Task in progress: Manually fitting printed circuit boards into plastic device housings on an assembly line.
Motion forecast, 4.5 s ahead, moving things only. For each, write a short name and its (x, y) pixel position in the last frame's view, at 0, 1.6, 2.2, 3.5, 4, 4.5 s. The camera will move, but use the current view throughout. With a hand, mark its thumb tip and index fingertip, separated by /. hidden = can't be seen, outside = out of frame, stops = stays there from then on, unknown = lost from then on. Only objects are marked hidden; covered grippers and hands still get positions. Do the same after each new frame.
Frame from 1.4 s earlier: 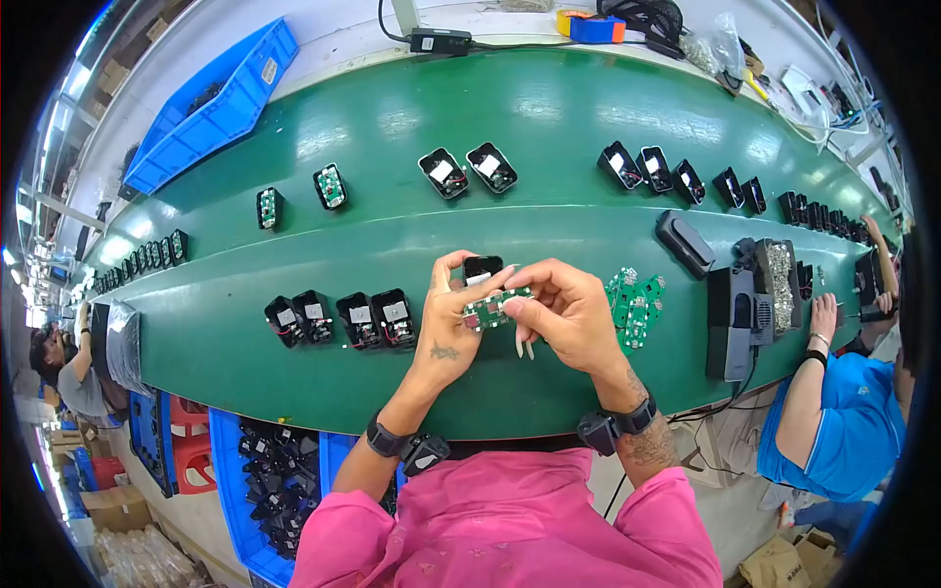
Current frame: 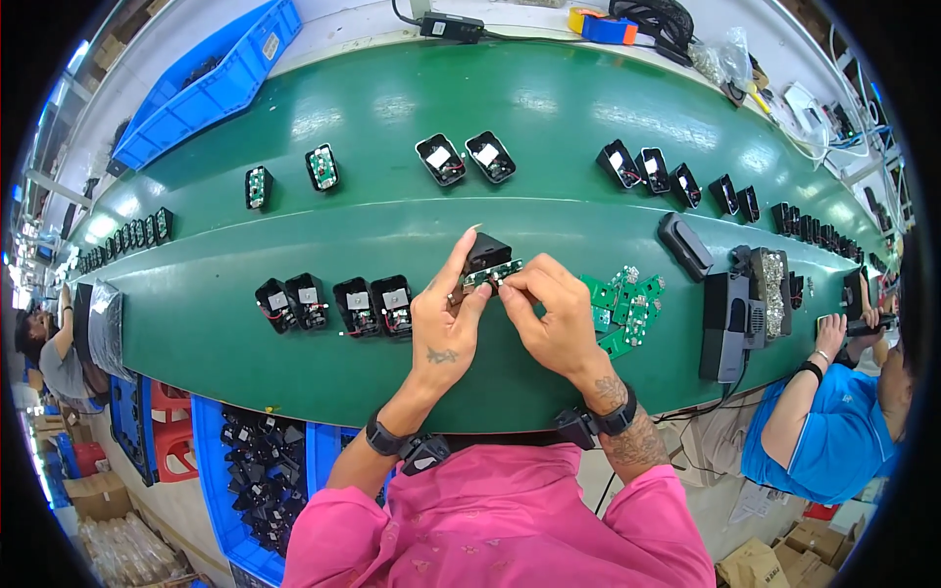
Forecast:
black plastic housing: (487, 257) (511, 263) (514, 273) (525, 279) (557, 304) (424, 217)
green circuit board: (491, 273) (512, 282) (522, 290) (526, 301) (472, 258) (420, 218)
left hand: (487, 287)/(469, 229) (513, 294)/(496, 234) (500, 292)/(503, 243) (510, 287)/(509, 261) (545, 316)/(541, 299) (396, 204)/(422, 208)
right hand: (507, 289)/(512, 285) (517, 286)/(518, 285) (527, 289)/(533, 303) (528, 290)/(526, 238) (534, 322)/(549, 283) (567, 272)/(569, 231)

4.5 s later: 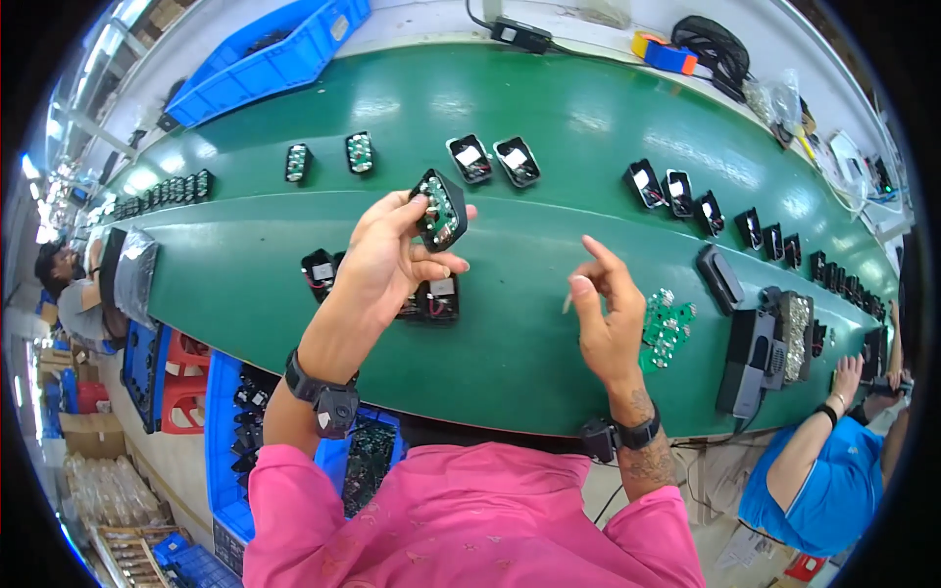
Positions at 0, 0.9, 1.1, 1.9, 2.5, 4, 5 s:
black plastic housing: (440, 210) (406, 156) (408, 156) (416, 159) stops
black plastic housing: (469, 159) (469, 159) (469, 159) (536, 288) (547, 295) (555, 313) (582, 269)
green circuit board: (435, 210) (407, 153) (409, 154) (417, 158) stops
green circuit board: hidden (624, 306) (627, 285) (572, 266) (612, 265) (598, 275) (588, 290)
left hand: (419, 197)/(444, 203) (409, 149)/(401, 136) (452, 169)/(438, 122) (574, 301)/(531, 299) (561, 316)/(553, 250) (561, 288)/(554, 289) (582, 291)/(578, 243)
right hand: (574, 281)/(581, 243) (628, 316)/(639, 299) (628, 297)/(643, 292) (588, 290)/(587, 265) (615, 271)/(614, 246) (613, 284)/(606, 269) (610, 303)/(596, 286)

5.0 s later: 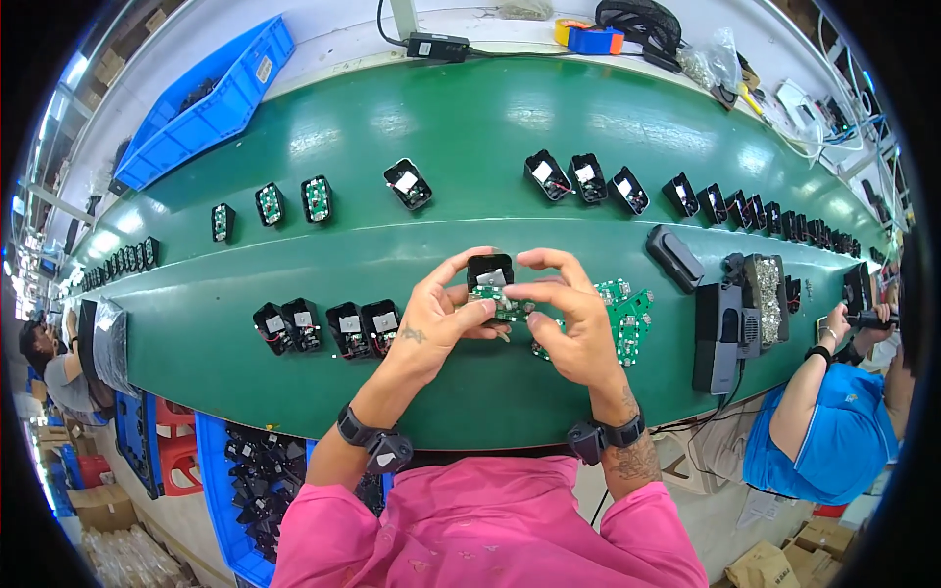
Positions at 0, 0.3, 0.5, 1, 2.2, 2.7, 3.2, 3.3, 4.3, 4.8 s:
black plastic housing: (491, 281) (504, 293) (500, 295) (483, 289) (498, 293) (498, 291) (515, 308) (513, 307) (515, 304) (513, 300)
green circuit board: (501, 301) (502, 314) (499, 312) (496, 304) (507, 311) (517, 299) (517, 329) (515, 327) (514, 319) (512, 316)
left hand: (494, 304)/(489, 253) (507, 314)/(500, 264) (507, 319)/(497, 270) (489, 320)/(465, 264) (493, 324)/(497, 280) (506, 325)/(484, 264) (504, 322)/(508, 272) (503, 321)/(508, 271) (506, 308)/(503, 282) (503, 304)/(502, 279)
right hand: (529, 311)/(506, 296) (514, 313)/(507, 300) (512, 318)/(506, 308) (521, 312)/(521, 308) (514, 324)/(522, 325) (533, 301)/(531, 300) (523, 308)/(530, 323) (520, 311)/(529, 324) (517, 309)/(513, 271) (519, 303)/(512, 268)

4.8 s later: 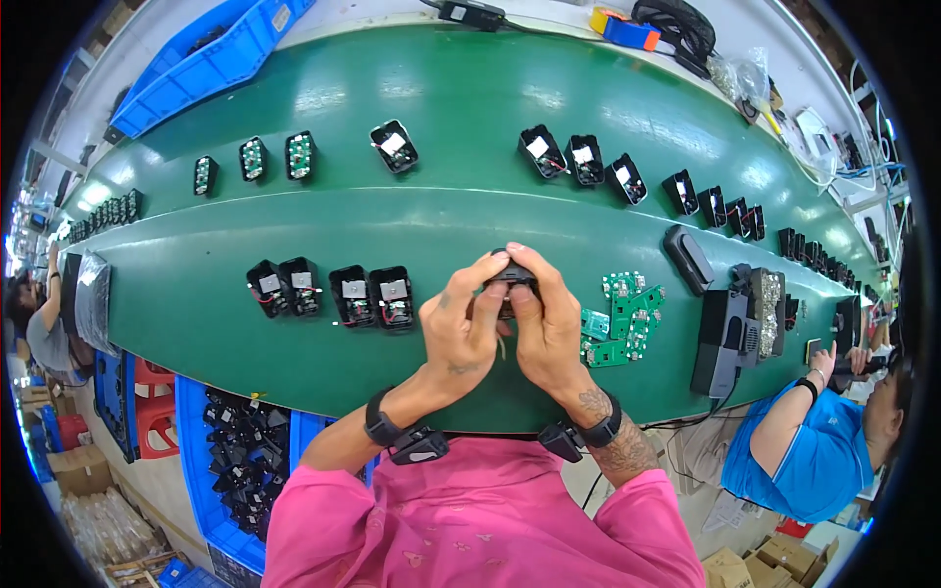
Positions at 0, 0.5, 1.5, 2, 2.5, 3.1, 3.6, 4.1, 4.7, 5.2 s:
black plastic housing: (509, 282) (451, 151) (434, 152) stops
black plastic housing: (393, 147) (393, 147) (522, 373) (512, 319) (498, 325) (479, 345) (455, 319) (478, 287) (518, 294) (518, 286)
green circuit board: (506, 300) (451, 150) (434, 151) stops
green circuit board: hidden hidden (599, 349) (584, 328) (536, 346) (521, 363) (493, 339) (500, 322) (506, 310) (511, 310)
left hand: (497, 286)/(498, 258) (391, 172)/(368, 104) (515, 411)/(532, 382) (522, 339)/(520, 344) (496, 351)/(513, 345) (495, 363)/(498, 355) (478, 355)/(485, 337) (498, 347)/(483, 262) (510, 319)/(508, 275) (506, 326)/(508, 282)
right hand: (514, 287)/(511, 248) (456, 141)/(465, 130) (589, 363)/(599, 335) (606, 328)/(596, 329) (559, 334)/(543, 336) (542, 351)/(530, 352) (508, 322)/(500, 326) (519, 311)/(520, 307) (515, 310)/(512, 296) (509, 312)/(512, 293)

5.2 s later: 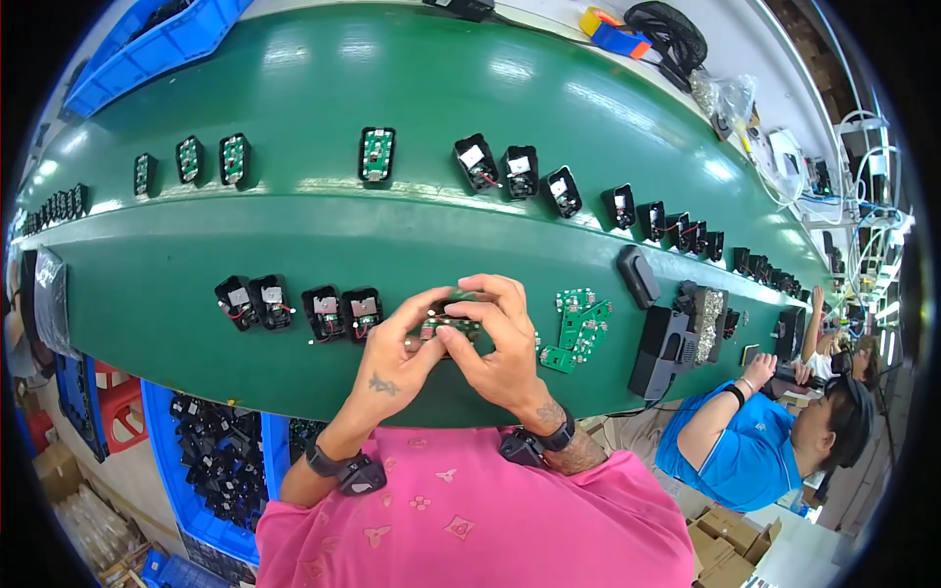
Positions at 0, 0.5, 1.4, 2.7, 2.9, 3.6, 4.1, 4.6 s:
black plastic housing: (457, 316) (467, 302) (458, 306) (441, 305) (428, 293) (352, 314) (373, 289) (345, 284)
green circuit board: (450, 326) (456, 309) (455, 328) (458, 320) (449, 302) (376, 335) (406, 288) (364, 271)
left hand: (446, 339)/(448, 295) (457, 314)/(460, 276) (445, 340)/(457, 287) (444, 336)/(453, 292) (434, 329)/(435, 279) (364, 351)/(348, 301) (387, 326)/(364, 274) (362, 312)/(313, 252)
right hand: (448, 329)/(451, 313) (461, 317)/(462, 309) (471, 341)/(478, 341) (468, 330)/(473, 331) (467, 314)/(469, 318) (395, 342)/(397, 338) (442, 298)/(444, 289) (383, 251)/(387, 258)

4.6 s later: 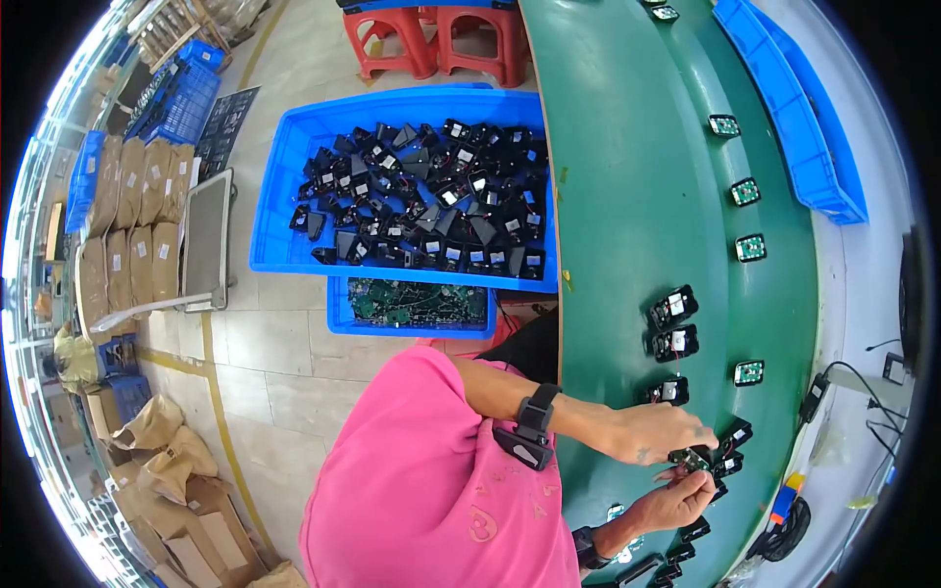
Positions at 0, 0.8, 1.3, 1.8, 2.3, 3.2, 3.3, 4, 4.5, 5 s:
black plastic housing: (691, 454) (691, 454) (691, 443) (684, 439) (688, 440) (706, 448) (714, 414) (749, 346) stops
black plastic housing: (737, 435) (737, 435) (737, 435) (737, 435) (737, 435) (737, 435) (737, 435) (737, 435) (668, 477) (624, 491)
green circuit board: (694, 460) (687, 462) (686, 447) (683, 440) (689, 441) (706, 450) (714, 415) (751, 345) stops
left hand: (666, 458)/(714, 437) (673, 456)/(709, 448) (675, 440)/(699, 430) (681, 433)/(690, 425) (694, 434)/(702, 427) (707, 436)/(718, 424) (722, 401)/(723, 392) (723, 397)/(766, 386) (633, 458)/(680, 469) (581, 487)/(599, 488)
right hand: (705, 472)/(695, 468) (683, 467)/(667, 481) (682, 453)/(670, 465) (679, 448)/(707, 433) (677, 440)/(698, 425) (696, 450)/(728, 435) (684, 453)/(710, 435) (645, 516)/(652, 513) (634, 473)/(620, 478) (602, 518)/(622, 521)

